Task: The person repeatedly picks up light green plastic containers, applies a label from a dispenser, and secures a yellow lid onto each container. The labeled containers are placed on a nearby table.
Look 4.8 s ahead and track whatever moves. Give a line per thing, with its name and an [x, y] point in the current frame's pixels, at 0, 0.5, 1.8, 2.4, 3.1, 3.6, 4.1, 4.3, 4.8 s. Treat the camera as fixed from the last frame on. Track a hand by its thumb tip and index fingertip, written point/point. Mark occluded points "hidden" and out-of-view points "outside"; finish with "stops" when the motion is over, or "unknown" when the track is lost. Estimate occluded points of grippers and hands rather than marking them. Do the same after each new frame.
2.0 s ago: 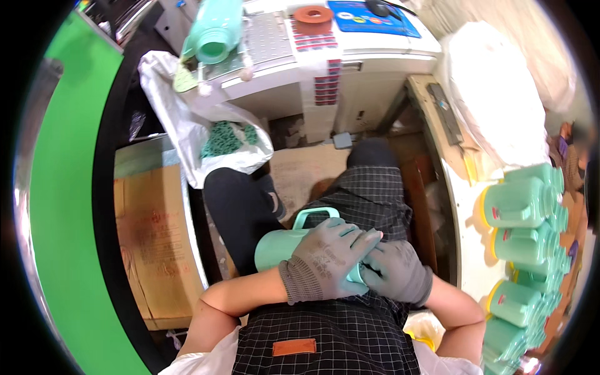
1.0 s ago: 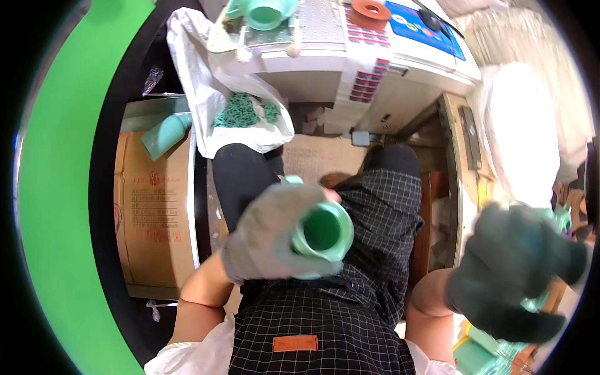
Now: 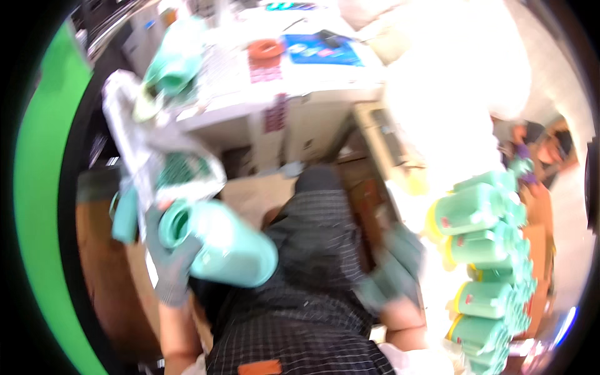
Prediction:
light green plastic container: [223, 246] [243, 254] [259, 269] [247, 257] [264, 260] [324, 254] [347, 207] [344, 202] [343, 203]
left hand: [196, 245]/[168, 202] [233, 265]/[205, 209] [255, 266]/[236, 253] [241, 242]/[239, 226] [275, 230]/[275, 214] [277, 173]/[266, 145] [262, 127]/[258, 116] [266, 121]/[251, 102] [264, 122]/[261, 114]
right hand: [349, 247]/[362, 223] [375, 222]/[383, 219] [248, 272]/[246, 246] [243, 271]/[245, 247] [270, 276]/[286, 262] [383, 277]/[378, 247] [347, 266]/[391, 230] [347, 264]/[390, 226] [341, 265]/[388, 232]

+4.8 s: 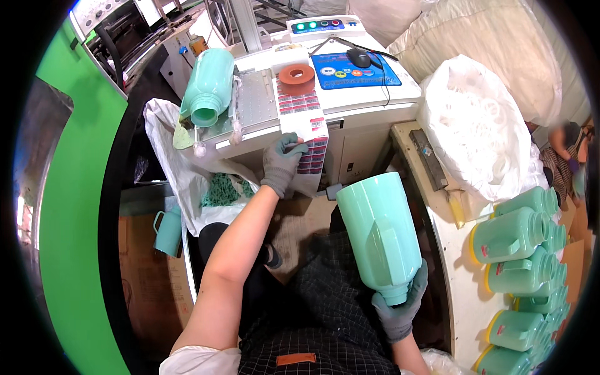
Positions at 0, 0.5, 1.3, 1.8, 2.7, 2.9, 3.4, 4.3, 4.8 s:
light green plastic container: [381, 234] [378, 239] [363, 243] [359, 246] [360, 244] [372, 248] [384, 227] [198, 90] [205, 87]
light green plastic container: [208, 87] [208, 87] [208, 87] [208, 87] [208, 87] [208, 87] [208, 87] [239, 288] [244, 284]
small red and white label: [307, 141] [355, 215] [338, 228] hidden hidden [359, 242] [378, 200] hidden hidden
left hand: [304, 151]/[300, 144] [340, 214]/[345, 216] [319, 219]/[303, 192] [326, 234]/[314, 206] [330, 236]/[311, 206] [352, 243]/[329, 213] [260, 166]/[230, 142] [258, 275]/[236, 243] [268, 274]/[254, 242]
right hand: [373, 297]/[423, 265] [367, 297]/[409, 278] [357, 300]/[388, 288] [354, 298]/[381, 291] [358, 295]/[385, 287] [364, 297]/[403, 286] [385, 288]/[432, 254] [221, 124]/[196, 109] [222, 122]/[198, 110]

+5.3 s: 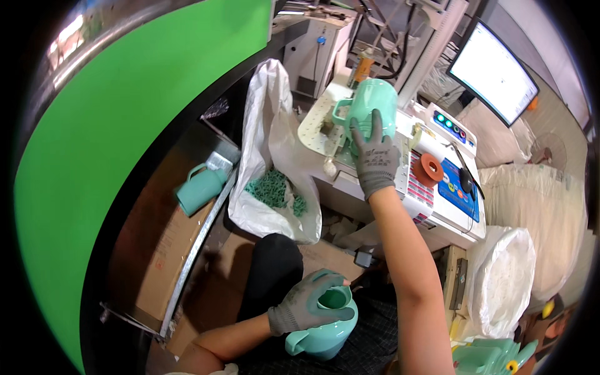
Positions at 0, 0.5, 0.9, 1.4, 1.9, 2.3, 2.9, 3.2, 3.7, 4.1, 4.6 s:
light green plastic container: [328, 322] [324, 323] [317, 317] [326, 312] [340, 331] [322, 307] [350, 310] [374, 323] [383, 326] [413, 331] outside
yellow round lid: hidden hidden hidden hidden hidden [400, 348] [419, 341] [424, 335] [426, 330] [445, 334] outside
left hand: [348, 316]/[345, 282] [332, 327]/[343, 288] [309, 285]/[323, 263] [343, 284]/[354, 264] [349, 305]/[360, 285] [299, 262]/[303, 250] [305, 274]/[315, 279] [306, 280]/[317, 285] [314, 285]/[323, 288] [391, 328]/[394, 298] [384, 352]/[404, 332]
right hand: [362, 146]/[354, 121] [357, 190]/[371, 151] [406, 355]/[423, 347] unknown

